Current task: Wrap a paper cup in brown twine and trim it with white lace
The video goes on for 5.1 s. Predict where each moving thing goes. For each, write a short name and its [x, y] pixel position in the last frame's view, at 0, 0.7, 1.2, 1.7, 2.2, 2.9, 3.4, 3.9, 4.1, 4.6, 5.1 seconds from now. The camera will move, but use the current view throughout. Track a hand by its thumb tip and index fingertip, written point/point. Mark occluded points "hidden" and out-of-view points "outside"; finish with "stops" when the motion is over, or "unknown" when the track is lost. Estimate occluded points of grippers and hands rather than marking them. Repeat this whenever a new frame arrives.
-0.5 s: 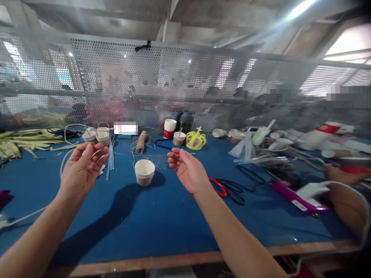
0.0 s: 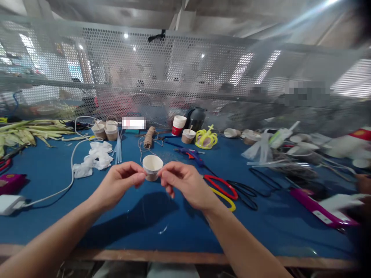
thin silver wire: [152, 175] [150, 186] [148, 188] [149, 203] [145, 188] [140, 182] [137, 179] [136, 178] [137, 178] [136, 176] [136, 175]
left hand: [145, 174]/[142, 175] [152, 180]/[147, 184] [151, 179]/[145, 185] [151, 180]/[145, 185] [141, 166]/[136, 171] [132, 159]/[126, 162] [125, 153]/[119, 156] [124, 152]/[118, 155] [123, 151]/[117, 155] [122, 149]/[115, 154] [120, 148]/[113, 153]
right hand: [161, 172]/[161, 176] [145, 188]/[150, 194] [148, 189]/[144, 195] [145, 189]/[145, 196] [144, 196]/[138, 197] [143, 193]/[141, 204] [146, 189]/[142, 201] [146, 192]/[143, 202] [146, 191]/[144, 203] [148, 188]/[147, 202] [150, 185]/[149, 196]

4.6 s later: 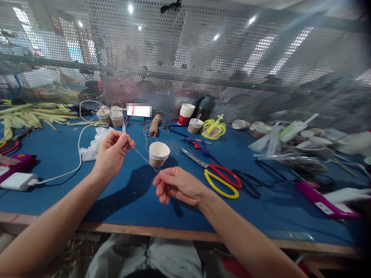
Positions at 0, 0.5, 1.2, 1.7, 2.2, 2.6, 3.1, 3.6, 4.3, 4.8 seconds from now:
thin silver wire: [146, 160] [145, 159] [144, 160] [149, 159] [195, 124] [155, 160] [148, 148] [145, 147] [154, 138] [160, 160]
blue-handled pliers: [173, 128] [173, 128] [173, 128] [173, 128] [173, 128] [173, 128] [173, 128] [175, 128] [181, 127] [177, 170]
left hand: [131, 133]/[124, 138] [129, 133]/[122, 137] [128, 133]/[122, 138] [137, 142]/[137, 147] outside/[199, 219] [187, 183]/[193, 173] [147, 149]/[149, 153] [146, 147]/[146, 152] [156, 141]/[156, 143] [168, 159]/[167, 169]
right hand: [157, 172]/[155, 185] [160, 170]/[157, 180] [156, 173]/[155, 183] [161, 167]/[160, 176] [198, 136]/[191, 143] [185, 174]/[189, 181] [173, 128]/[173, 125] unknown

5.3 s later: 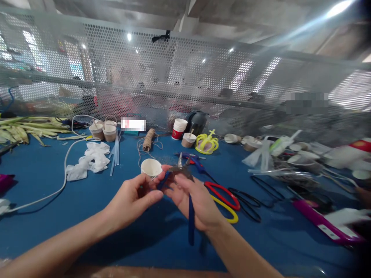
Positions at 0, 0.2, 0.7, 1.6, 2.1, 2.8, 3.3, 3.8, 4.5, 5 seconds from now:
blue-handled pliers: [177, 185] [176, 180] [174, 174] [162, 187] [162, 188] [164, 189] [165, 189] [163, 187] [161, 187] [160, 187]
left hand: [159, 190]/[151, 191] [158, 192]/[149, 193] [156, 188]/[148, 192] [149, 182]/[154, 192] [148, 183]/[152, 193] [148, 183]/[149, 194] [148, 183]/[151, 194] [148, 177]/[150, 190] stops
right hand: [176, 174]/[169, 165] [173, 173]/[167, 163] [172, 174]/[159, 165] [161, 197]/[156, 176] [162, 199]/[156, 178] [164, 200]/[156, 183] [164, 199]/[156, 184] [160, 197]/[156, 181] [157, 199]/[151, 184] [156, 197]/[153, 184]

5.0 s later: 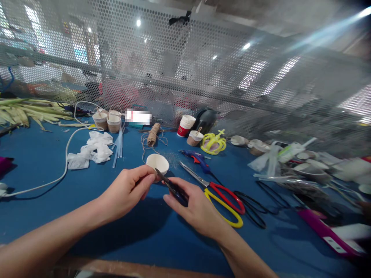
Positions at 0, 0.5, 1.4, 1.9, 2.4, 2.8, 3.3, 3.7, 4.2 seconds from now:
thin silver wire: [154, 174] [154, 175] [131, 205] [131, 207] [130, 210] [130, 207] [134, 203] [129, 209] [123, 212]
left hand: [155, 175]/[156, 187] [160, 171]/[158, 183] [154, 178]/[153, 184] [151, 183]/[155, 183] [149, 186]/[156, 182] [156, 183]/[156, 178] [154, 176]/[151, 180] [158, 177]/[149, 185] [157, 181]/[155, 176]
right hand: [163, 195]/[159, 181] [166, 196]/[162, 179] [168, 198]/[160, 189] [168, 196]/[160, 189] [168, 197]/[160, 190] [167, 194]/[159, 187] [166, 194]/[159, 184] [164, 197]/[157, 188] [163, 194]/[159, 195]

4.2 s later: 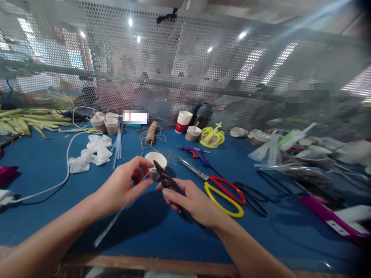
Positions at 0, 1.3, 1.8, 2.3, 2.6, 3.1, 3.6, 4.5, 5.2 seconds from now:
thin silver wire: [123, 208] [121, 210] [126, 206] [116, 203] [127, 196] [139, 179] [134, 198] [133, 200] [139, 199]
blue-handled pliers: [166, 180] [165, 184] [172, 184] [165, 184] [168, 183] [176, 174] [169, 178] [165, 180] [169, 175]
left hand: [154, 178]/[152, 173] [149, 176]/[151, 179] [154, 176]/[150, 186] [150, 175]/[148, 179] [153, 171]/[148, 181] [149, 175]/[153, 175] [153, 168]/[150, 178] [154, 165]/[149, 173] [155, 169]/[156, 182]
right hand: [161, 189]/[158, 191] [159, 193]/[153, 182] [167, 191]/[160, 177] [158, 191]/[154, 184] [162, 189]/[156, 181] [167, 178]/[161, 177] [165, 182]/[159, 174] [158, 189]/[153, 177] [162, 182]/[156, 178]

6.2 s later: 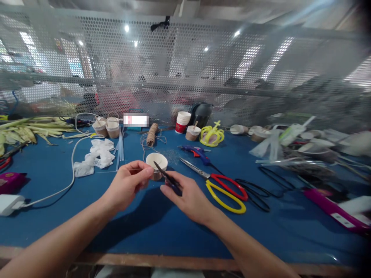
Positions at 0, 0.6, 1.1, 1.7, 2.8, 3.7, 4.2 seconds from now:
thin silver wire: [133, 175] [133, 185] [130, 187] [130, 189] [135, 171] [124, 184] [140, 176]
left hand: [157, 170]/[150, 175] [154, 165]/[146, 173] [151, 172]/[142, 179] [152, 173]/[142, 179] [151, 170]/[146, 174] [149, 173]/[154, 176] [150, 171]/[150, 175]
right hand: [162, 185]/[158, 176] [164, 182]/[163, 172] [165, 189]/[164, 174] [164, 190]/[164, 175] [159, 188]/[157, 178] [159, 189]/[153, 188] [159, 188]/[155, 181]

